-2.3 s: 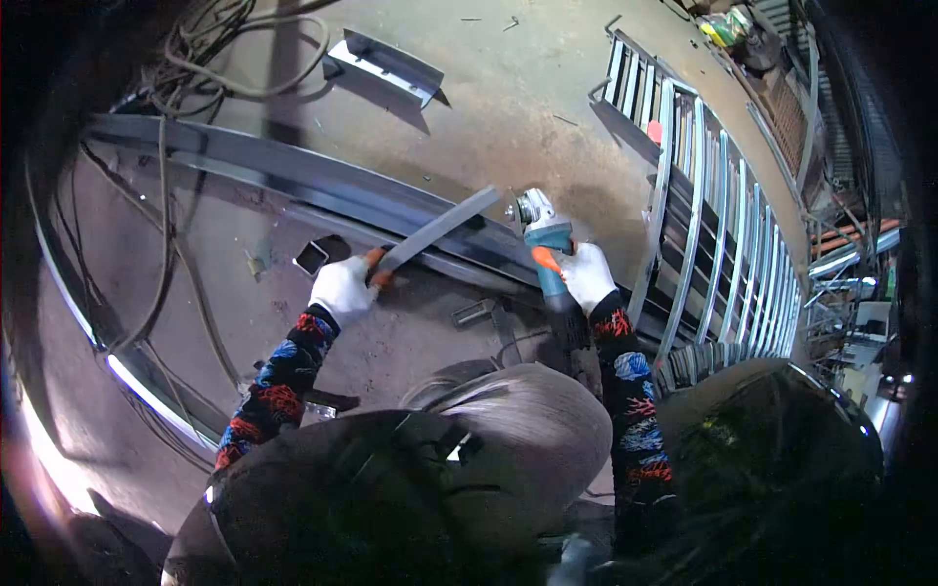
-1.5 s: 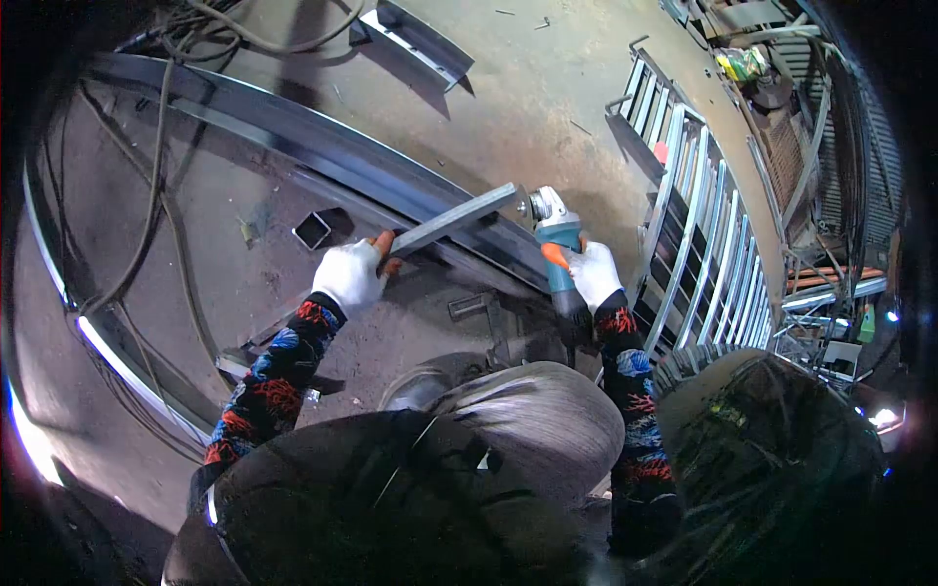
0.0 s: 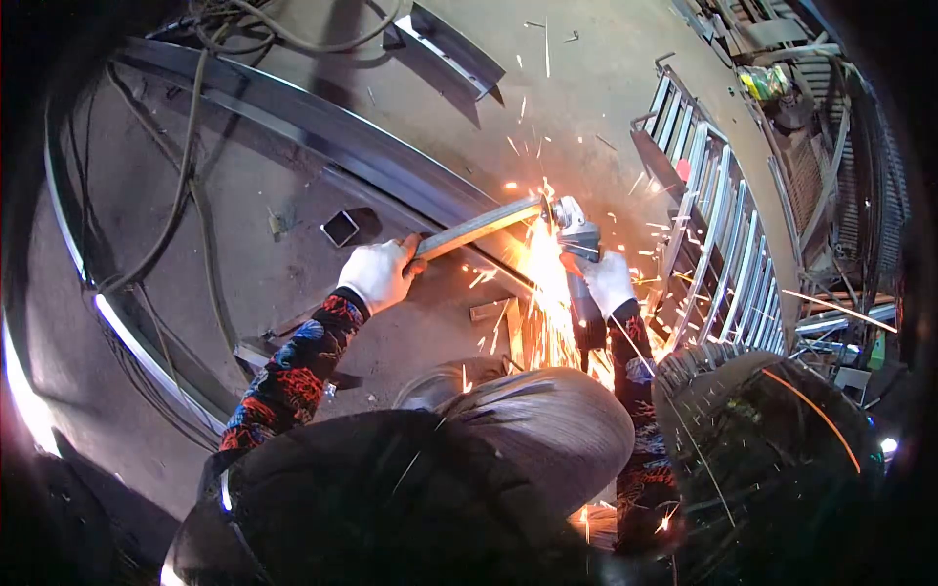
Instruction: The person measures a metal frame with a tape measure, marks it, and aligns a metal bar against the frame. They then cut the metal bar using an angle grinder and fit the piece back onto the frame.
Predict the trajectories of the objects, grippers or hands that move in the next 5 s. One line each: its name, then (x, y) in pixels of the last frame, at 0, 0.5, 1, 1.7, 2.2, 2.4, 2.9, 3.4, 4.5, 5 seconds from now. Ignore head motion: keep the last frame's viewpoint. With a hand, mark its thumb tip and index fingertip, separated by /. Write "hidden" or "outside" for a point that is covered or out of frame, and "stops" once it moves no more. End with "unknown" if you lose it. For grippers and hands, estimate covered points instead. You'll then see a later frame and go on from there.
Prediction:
teal angle grinder: (579, 249) (581, 256) (603, 293) (579, 259) (580, 247) (580, 246) (580, 244) (580, 245) (617, 300) (598, 277)
square steel tube bar: (428, 249) (429, 248) (436, 245) (429, 240) (427, 241) (427, 239) (427, 239) (428, 240) (447, 205) (443, 199)
left hand: (420, 263)/(415, 241) (420, 262)/(415, 238) (421, 271)/(424, 233) (415, 259)/(418, 226) (408, 260)/(418, 223) (410, 260)/(417, 223) (406, 263)/(416, 224) (415, 257)/(418, 224) (441, 217)/(432, 195) (427, 213)/(418, 195)
right hand: (570, 261)/(582, 263) (575, 268)/(583, 266) (596, 300)/(602, 295) (575, 268)/(578, 265) (577, 252)/(578, 249) (577, 252)/(579, 248) (572, 251)/(582, 252) (570, 253)/(581, 254) (613, 308)/(616, 306) (596, 287)/(596, 286)

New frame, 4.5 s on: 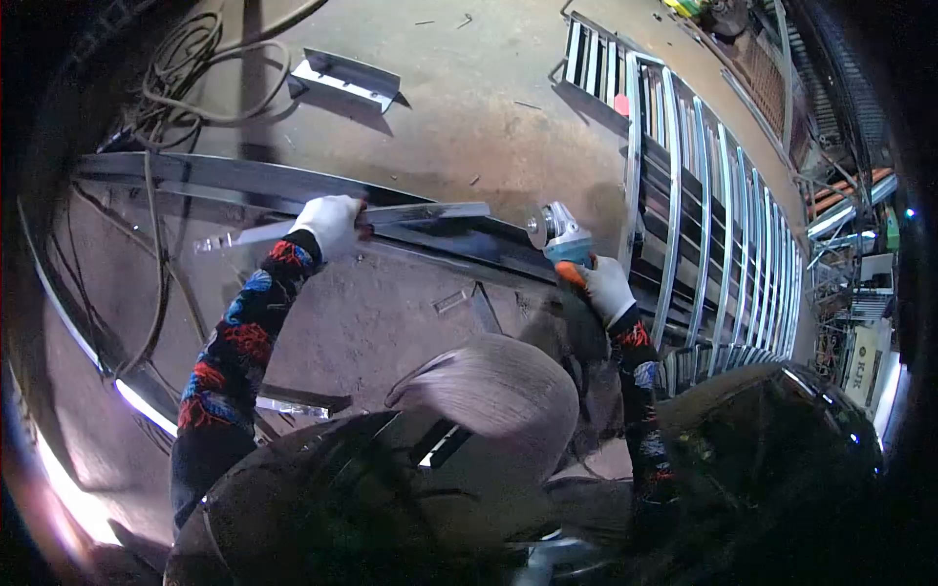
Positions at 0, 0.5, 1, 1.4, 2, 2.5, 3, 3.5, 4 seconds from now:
teal angle grinder: (570, 255) (547, 238) (539, 224) (538, 225) (535, 219) (532, 221) (530, 225) (552, 249) (536, 242)
left hand: (367, 229)/(356, 212) (358, 229)/(347, 217) (358, 231)/(350, 217) (359, 231)/(351, 217) (362, 227)/(351, 217) (361, 227)/(351, 218) (361, 231)/(350, 221) (366, 225)/(363, 203) (377, 231)/(380, 205)
right hand: (566, 264)/(573, 262) (546, 249)/(551, 248) (535, 235)/(541, 235) (529, 239)/(540, 235) (532, 230)/(535, 224) (527, 233)/(531, 228) (525, 239)/(528, 235) (549, 259)/(551, 254) (533, 252)/(539, 247)

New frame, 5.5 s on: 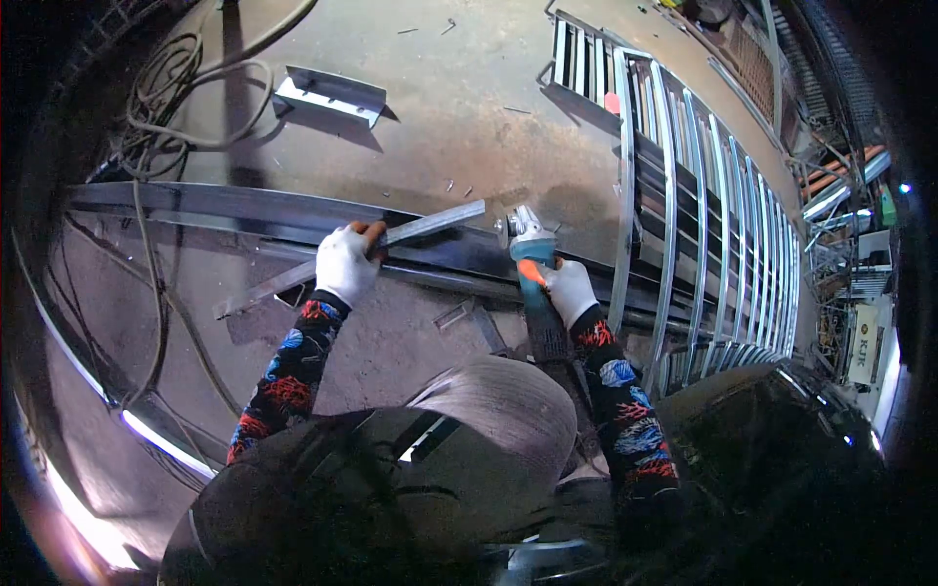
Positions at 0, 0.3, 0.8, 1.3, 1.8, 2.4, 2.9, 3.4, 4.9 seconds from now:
teal angle grinder: (532, 258) (529, 256) (526, 259) (525, 255) (527, 252) (525, 252) (539, 282) (541, 271) (524, 236)
left hand: (381, 253)/(384, 227) (386, 250)/(391, 223) (382, 251)/(390, 222) (383, 251)/(391, 225) (384, 254)/(391, 223) (387, 251)/(392, 225) (386, 247)/(391, 224) (384, 231)/(374, 217) (390, 228)/(374, 219)
right hand: (530, 264)/(537, 266) (525, 263)/(529, 268) (524, 267)/(525, 271) (521, 263)/(526, 266) (522, 257)/(521, 260) (518, 258)/(522, 261) (538, 292)/(546, 295) (542, 280)/(546, 285) (513, 248)/(528, 247)

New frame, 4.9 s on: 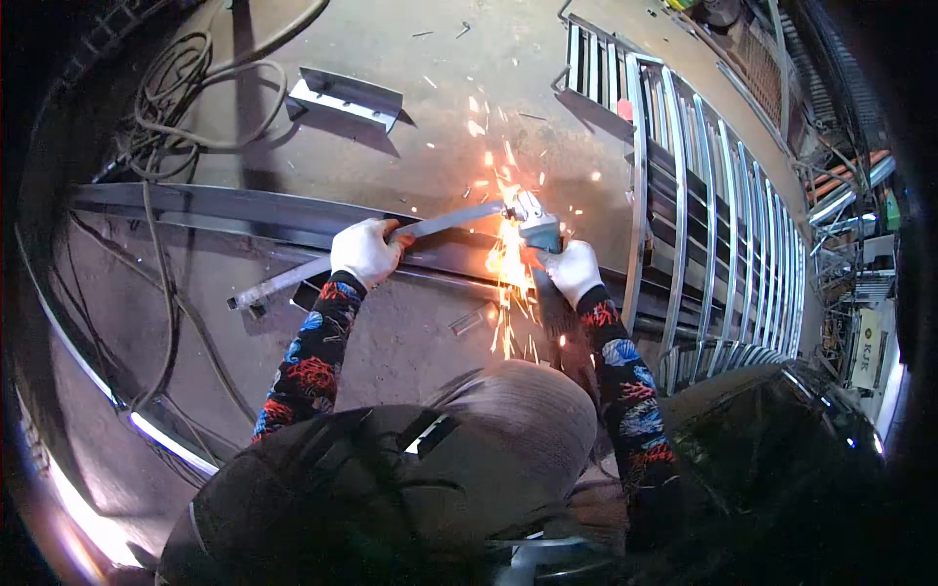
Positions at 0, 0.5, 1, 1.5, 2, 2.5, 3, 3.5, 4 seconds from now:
teal angle grinder: (541, 243) (539, 241) (539, 242) (551, 275) (552, 260) (545, 255) (541, 257) (544, 248) (550, 262)
left hand: (410, 234)/(392, 224) (411, 236)/(393, 225) (413, 235)/(393, 224) (413, 242)/(400, 227) (413, 249)/(404, 225) (412, 251)/(409, 225) stops
right hand: (531, 255)/(545, 254) (523, 256)/(548, 260) (524, 255)/(542, 258) (544, 283)/(553, 291) (547, 261)/(546, 268) (534, 257)/(534, 259) (534, 259)/(537, 265) (538, 252)/(539, 257) (541, 265)/(546, 265)

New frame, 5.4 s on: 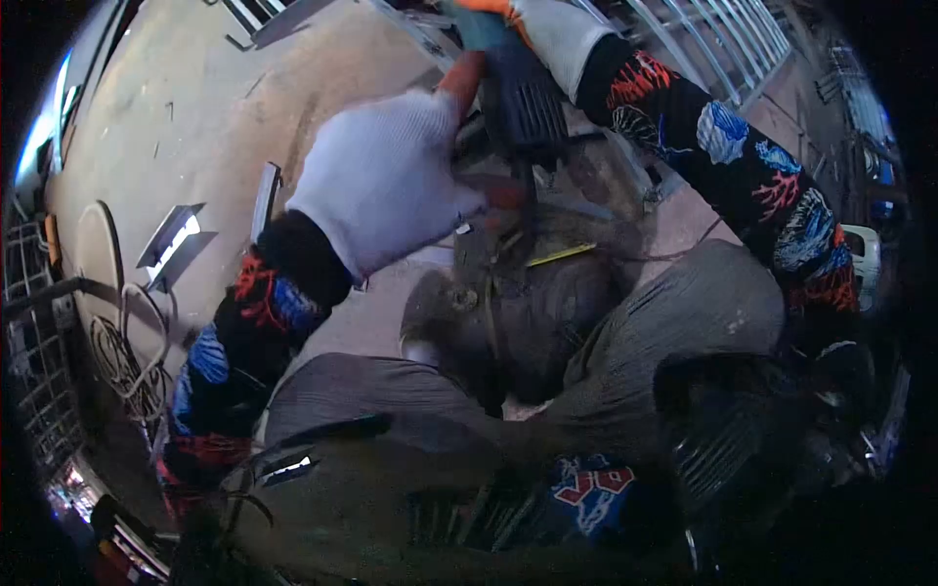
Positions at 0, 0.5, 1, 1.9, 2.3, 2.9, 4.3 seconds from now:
teal angle grinder: (507, 62) (558, 47) (445, 115) (373, 156) (319, 289) (357, 353) hidden
square steel tube bar: (264, 212) (264, 212) (264, 212) (264, 212) (264, 212) (264, 212) (526, 229)
left hand: (489, 179)/(477, 62) (556, 168)/(525, 144) (487, 256)/(408, 242) (423, 202)/(403, 215) (380, 319)/(367, 325) (398, 341)/(397, 354) (436, 254)/(459, 231)
right hand: (499, 29)/outside outside/(542, 32) (424, 76)/(404, 87) (466, 223)/(456, 223) (466, 231)/(460, 237) (455, 234)/(447, 245) (581, 225)/(553, 231)

